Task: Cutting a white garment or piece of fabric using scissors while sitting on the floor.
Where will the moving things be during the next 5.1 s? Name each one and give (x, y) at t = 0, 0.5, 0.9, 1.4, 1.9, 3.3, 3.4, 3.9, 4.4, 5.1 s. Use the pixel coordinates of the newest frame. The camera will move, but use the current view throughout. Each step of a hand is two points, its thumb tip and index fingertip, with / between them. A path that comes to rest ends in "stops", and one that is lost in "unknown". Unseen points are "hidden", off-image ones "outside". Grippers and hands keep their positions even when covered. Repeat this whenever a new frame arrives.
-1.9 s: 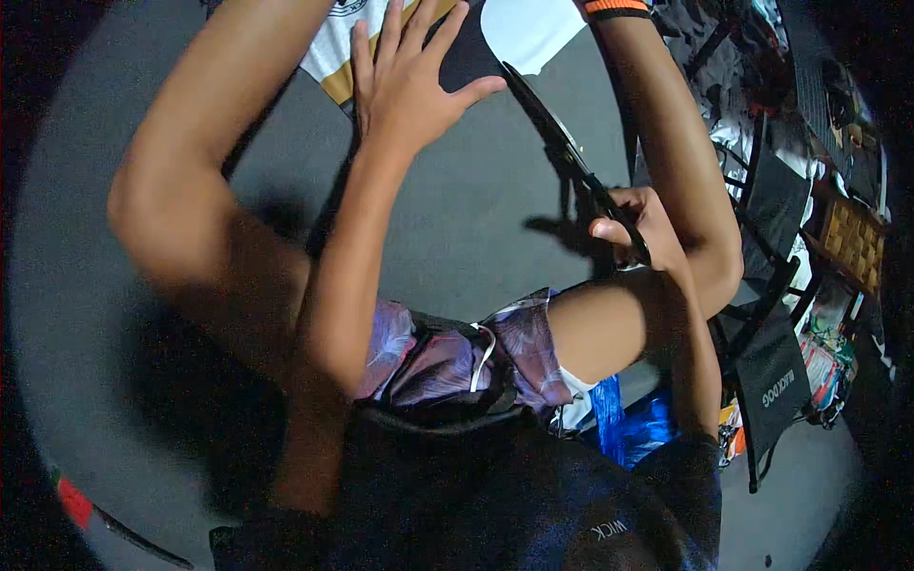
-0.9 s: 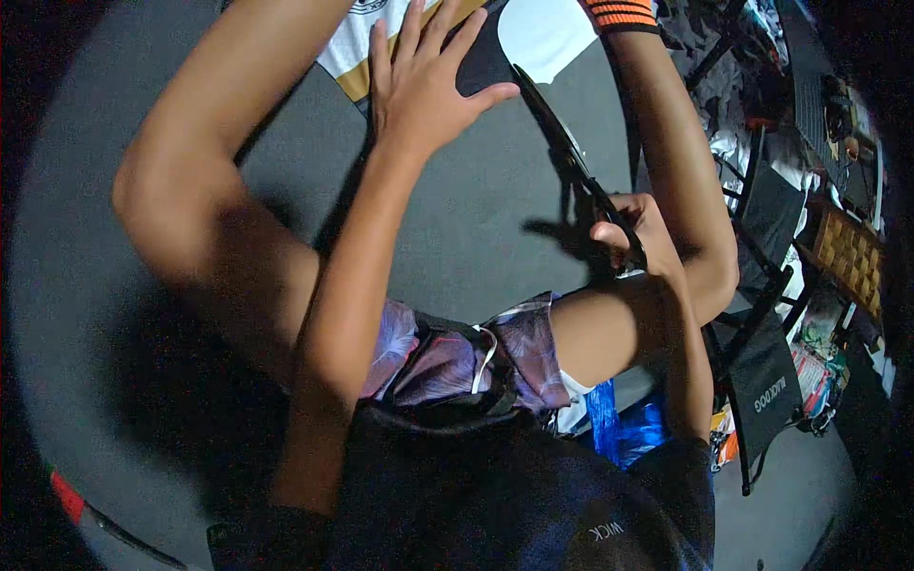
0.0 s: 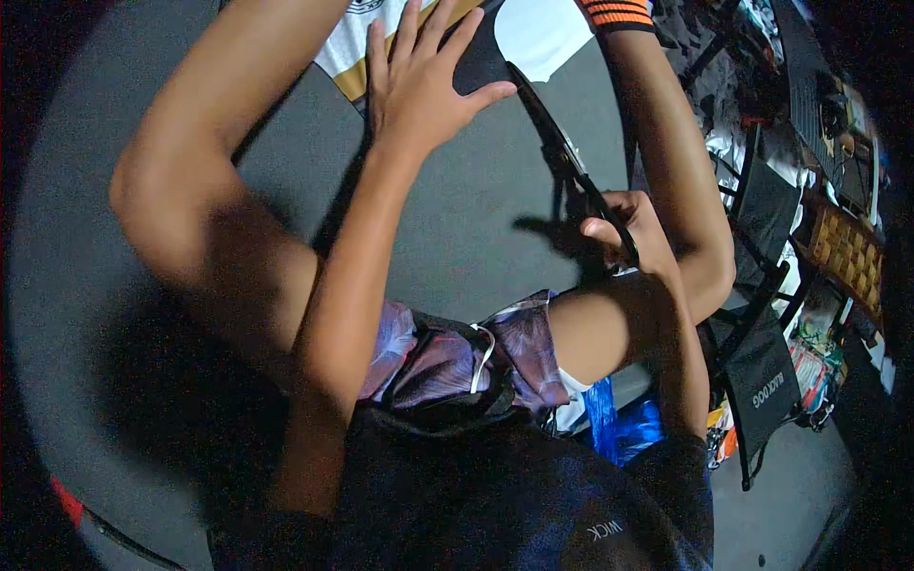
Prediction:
large black scissors: (576, 167) (571, 163) (567, 163) (564, 158) (561, 158) (540, 159) (537, 154) (534, 146) (531, 144) (511, 142)
white jersey with black and gold panels: (460, 40) (460, 35) (456, 34) hidden hidden (441, 9) (442, 5) hidden hidden outside
left hand: (527, 85)/outside (517, 85)/(492, 9) (500, 67)/(486, 8) unknown
right hand: (580, 228)/(598, 237) (573, 228)/(587, 237) (572, 222)/(595, 237) (567, 216)/(589, 232) (559, 217)/(569, 231) (536, 209)/(558, 247) (532, 205)/(553, 244) (532, 191)/(548, 234) (526, 188)/(545, 233) (499, 182)/(510, 235)

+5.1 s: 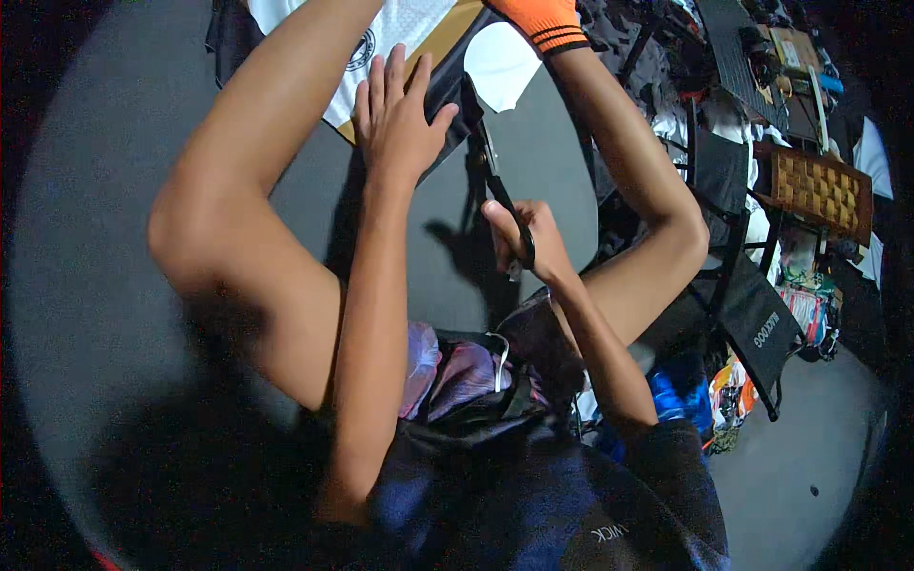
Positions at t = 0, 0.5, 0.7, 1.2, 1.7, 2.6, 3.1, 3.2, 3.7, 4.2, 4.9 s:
large black scissors: (491, 166) (487, 159) (486, 158) (480, 162) (475, 156) (466, 149) (466, 145) (464, 147) (457, 139) (451, 131) (454, 130)
right hand: (488, 200)/(504, 245) (479, 189)/(495, 236) (474, 192)/(494, 236) (470, 197)/(483, 245) (458, 183)/(472, 233) (447, 172)/(455, 223) (446, 166)/(457, 218) (441, 168)/(452, 218) (436, 160)/(438, 208) (423, 151)/(423, 206) (426, 148)/(422, 199)

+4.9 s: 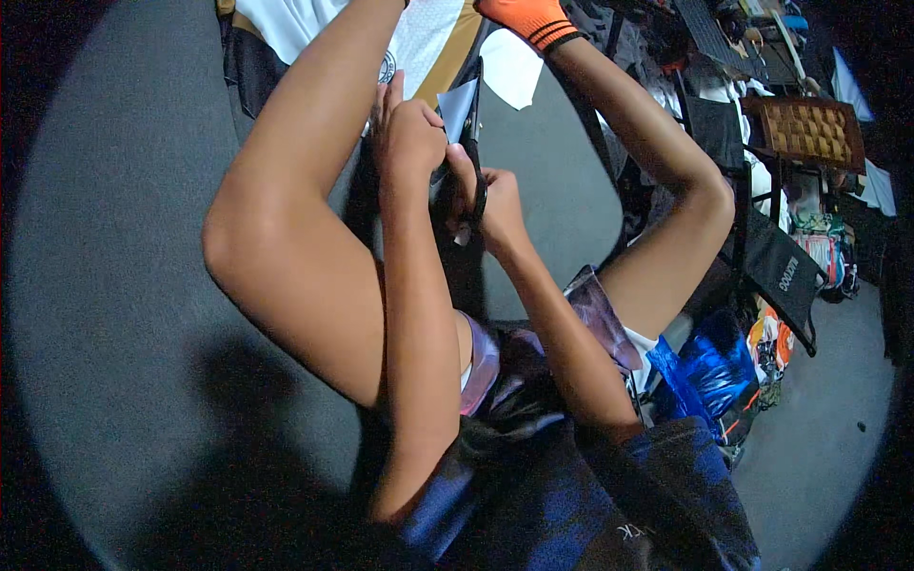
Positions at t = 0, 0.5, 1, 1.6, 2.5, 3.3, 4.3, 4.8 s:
large black scissors: (474, 131) (474, 129) (472, 126) (471, 127) (464, 122) (461, 110) (457, 164) (511, 209)
white jersey with black and gold panels: (420, 46) (418, 46) (418, 47) (420, 49) (416, 50) (420, 48) (409, 31) (403, 9)
left hand: (425, 138)/(422, 127) (422, 141)/(419, 134) (423, 144)/(419, 139) (420, 149)/(418, 145) (429, 154)/(427, 154) (423, 141)/(419, 145) (406, 126)/(397, 109) (376, 105)/(365, 82)
right hand: (452, 152)/(455, 200) (454, 149)/(453, 200) (452, 142)/(450, 195) (452, 140)/(449, 189) (447, 129)/(442, 183) (442, 114)/(420, 167) (459, 169)/(447, 218) (505, 243)/(510, 274)

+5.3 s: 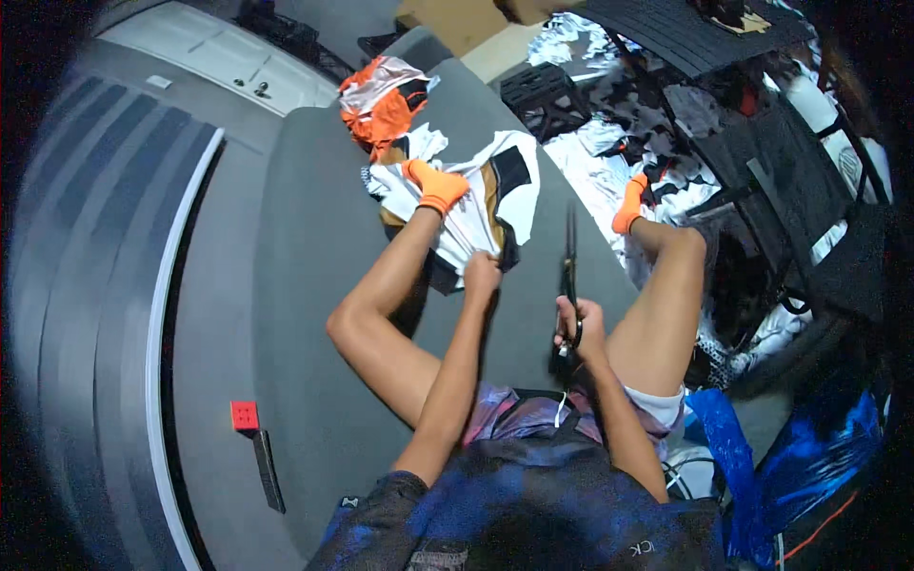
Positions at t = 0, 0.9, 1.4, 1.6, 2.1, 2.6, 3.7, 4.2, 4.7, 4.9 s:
large black scissors: (568, 283) (615, 265) (629, 259) (637, 259) (620, 254) (578, 276) stops
white jersey with black and gold panels: (464, 217) (480, 291) (490, 281) (511, 285) (518, 280) (510, 277) stops
left hand: (489, 262)/(488, 261) (474, 335)/(463, 339) (592, 272)/(594, 254) (523, 237)/(517, 226) (534, 222)/(529, 197) (525, 256)/(517, 230) (534, 252)/(543, 217) stops
right hand: (555, 300)/(561, 327) (613, 274)/(602, 303) (609, 278)/(604, 304) (616, 280)/(612, 304) (600, 284)/(597, 308) (574, 296)/(579, 322) (586, 316)/(620, 317) (581, 315)/(617, 314) (574, 315)/(605, 317) (574, 315)/(608, 316)

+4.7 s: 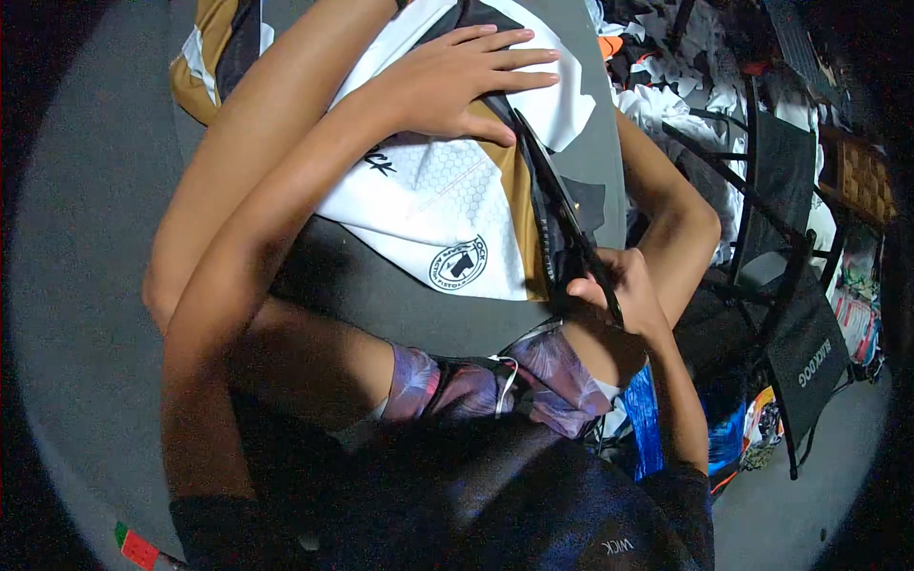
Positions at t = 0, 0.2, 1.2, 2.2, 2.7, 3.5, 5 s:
large black scissors: (568, 216) (568, 216) (569, 215) (569, 208) (563, 207) (557, 201) (550, 211)
right hand: (565, 289)/(592, 286) (565, 288)/(599, 289) (568, 284)/(603, 288) (564, 278)/(587, 280) (559, 280)/(582, 287) (553, 269)/(570, 280) (543, 274)/(557, 292)

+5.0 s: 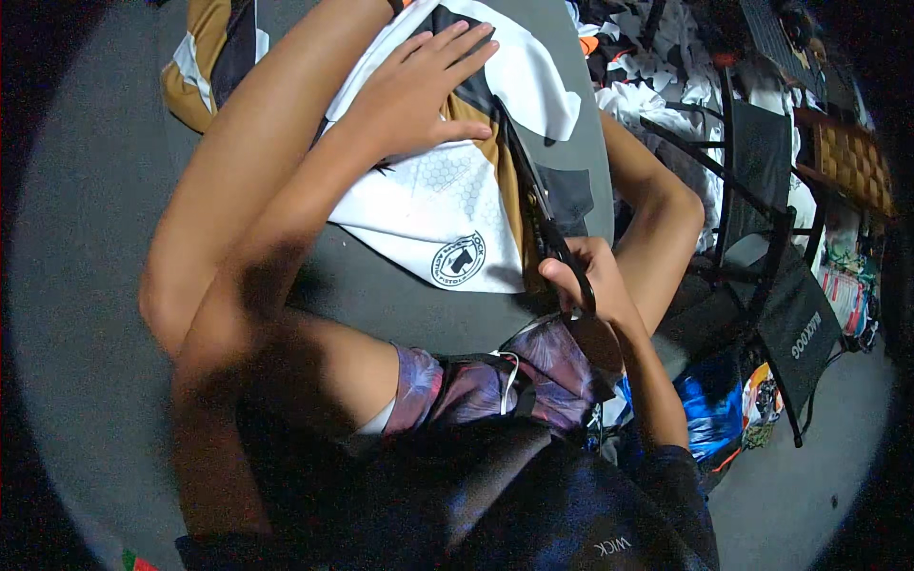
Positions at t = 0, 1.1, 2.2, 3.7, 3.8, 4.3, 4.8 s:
large black scissors: (541, 204) (532, 191) (519, 193) (502, 184) (501, 181) (495, 174) (483, 167)
right hand: (539, 265)/(552, 282) (525, 247)/(544, 270) (507, 250)/(524, 277) (487, 236)/(507, 274) (487, 230)/(504, 271) (473, 218)/(493, 263) (461, 208)/(473, 262)

